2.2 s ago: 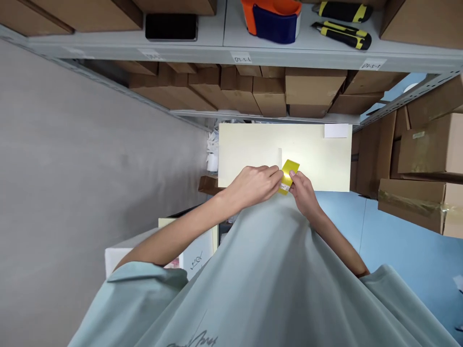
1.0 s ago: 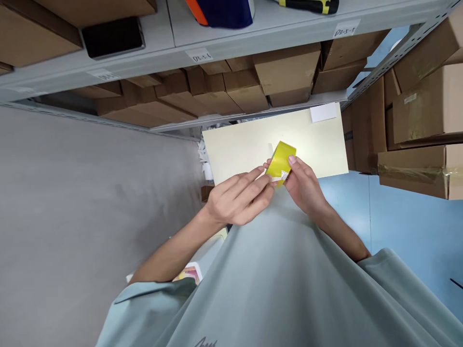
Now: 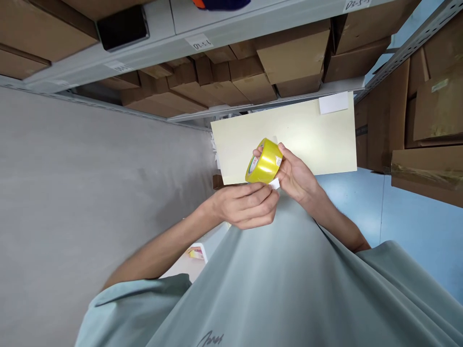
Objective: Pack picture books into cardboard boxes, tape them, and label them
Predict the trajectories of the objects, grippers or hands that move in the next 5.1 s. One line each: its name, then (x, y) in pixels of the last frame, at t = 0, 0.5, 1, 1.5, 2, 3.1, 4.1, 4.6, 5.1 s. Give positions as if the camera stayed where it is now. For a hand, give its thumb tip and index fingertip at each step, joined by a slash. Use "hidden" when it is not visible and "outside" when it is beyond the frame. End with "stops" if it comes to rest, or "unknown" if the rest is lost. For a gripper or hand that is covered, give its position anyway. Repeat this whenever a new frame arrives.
yellow packing tape roll: (264, 162) (271, 163) (287, 152) (292, 155) (291, 173) (257, 173) (286, 147) (300, 126) (305, 124)
left hand: (270, 204)/(271, 213) (285, 221)/(285, 236) (290, 220)/(284, 234) (275, 180)/(253, 180) (236, 163)/(219, 171) (201, 147)/(203, 149) (222, 149)/(227, 149) (253, 131)/(253, 134) (263, 129)/(265, 129)
right hand: (277, 136)/(263, 146) (281, 135)/(270, 141) (298, 126)/(290, 130) (289, 192)/(274, 173) (284, 176)/(290, 187) (250, 169)/(270, 181) (280, 160)/(287, 155) (293, 136)/(300, 133) (296, 131)/(302, 133)

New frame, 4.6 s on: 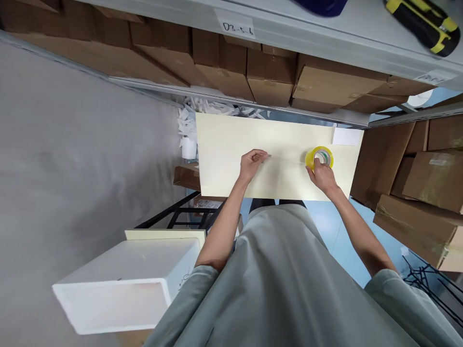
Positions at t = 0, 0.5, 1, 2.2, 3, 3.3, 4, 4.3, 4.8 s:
orange and blue tape dispenser: (320, 7) hidden hidden outside (276, 239) (263, 244) (275, 226) (311, 199) (334, 179)
nearly empty white tape roll: hidden hidden hidden hidden (310, 240) (303, 264) (358, 209) (343, 183) (336, 172)
left hand: (270, 154)/(266, 155) (272, 146)/(275, 146) (271, 144)/(274, 145) (281, 7)/outside (280, 266)/(275, 215) (263, 291)/(262, 241) (274, 260)/(280, 207) (317, 222)/(311, 181) (348, 193)/(329, 169)
right hand: (308, 167)/(314, 164) (307, 158)/(310, 159) (305, 160)/(308, 158) outside (318, 283)/(355, 239) (310, 289)/(327, 247) (369, 221)/(375, 205) (353, 181)/(350, 181) (344, 170)/(341, 170)

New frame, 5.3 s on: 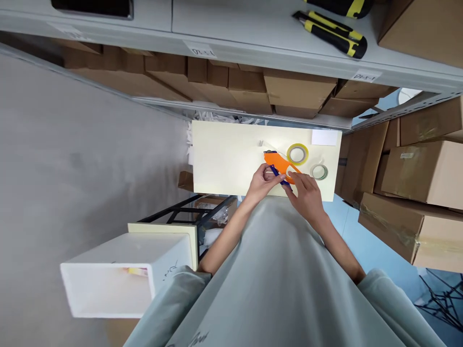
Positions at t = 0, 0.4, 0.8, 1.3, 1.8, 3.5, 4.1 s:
orange and blue tape dispenser: (281, 167) (281, 167) (291, 161) (285, 152) (285, 158) (290, 158) (291, 159)
left hand: (288, 176)/(278, 166) (284, 176)/(275, 170) (292, 169)/(285, 162) (288, 160)/(282, 156) (287, 164)/(281, 160) (293, 163)/(289, 167) (261, 143)/(256, 141)
right hand: (285, 186)/(286, 176) (288, 177)/(287, 170) (296, 166)/(296, 163) (290, 157)/(289, 154) (289, 162)/(287, 158) (291, 164)/(292, 158) (287, 164)/(293, 156)

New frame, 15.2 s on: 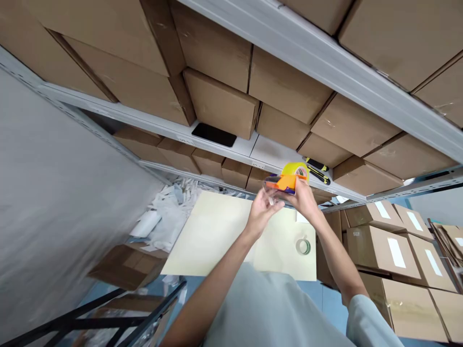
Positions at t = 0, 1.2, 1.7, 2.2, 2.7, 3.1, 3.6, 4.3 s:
yellow packing tape roll: (296, 173) (288, 149) stops
orange and blue tape dispenser: (284, 184) (280, 155) stops
nearly empty white tape roll: (303, 246) (303, 246) (307, 244) (308, 248) (325, 207) (313, 182) (273, 165) (236, 165)
left hand: (283, 202)/(273, 185) (255, 181)/(245, 168) (264, 234)/(259, 224) (293, 246)/(291, 240) (304, 220)/(305, 214) (306, 199)/(307, 188) (271, 192)/(269, 177) (230, 175)/(223, 160)
right hand: (279, 191)/(284, 182) (284, 160)/(288, 150) (306, 246)/(308, 245) (306, 252)/(303, 251) (324, 218)/(318, 215) (314, 194)/(308, 190) (274, 179)/(269, 176) (242, 173)/(240, 170)

